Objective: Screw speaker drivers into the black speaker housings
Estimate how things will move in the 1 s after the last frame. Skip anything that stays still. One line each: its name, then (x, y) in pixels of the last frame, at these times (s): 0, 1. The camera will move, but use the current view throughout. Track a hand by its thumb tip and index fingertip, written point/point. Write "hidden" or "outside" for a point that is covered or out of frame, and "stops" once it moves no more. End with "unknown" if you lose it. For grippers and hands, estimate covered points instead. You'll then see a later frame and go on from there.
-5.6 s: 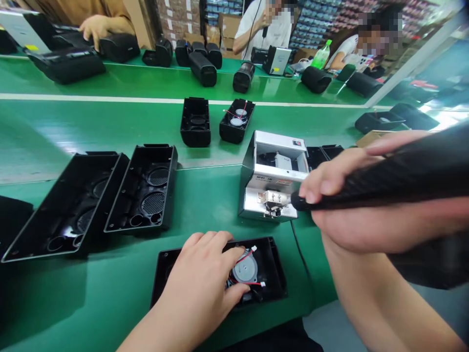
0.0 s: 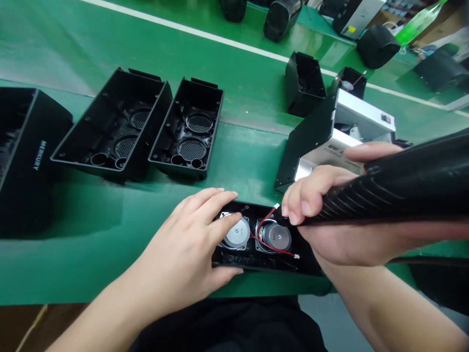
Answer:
left hand: (228, 259)/(240, 218) (221, 245)/(240, 215)

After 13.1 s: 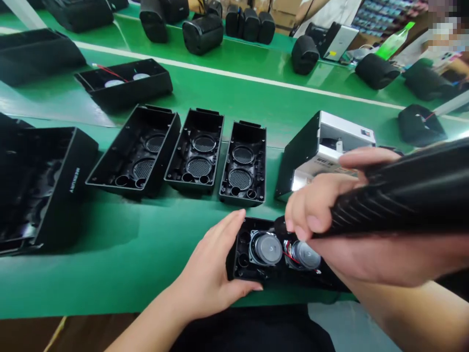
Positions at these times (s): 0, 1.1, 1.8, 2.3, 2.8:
black electric screwdriver: hidden (357, 184) hidden hidden (356, 326)
left hand: (258, 287)/(244, 214) (261, 287)/(244, 211) (249, 269)/(241, 209) (255, 283)/(244, 211) (265, 296)/(246, 212)

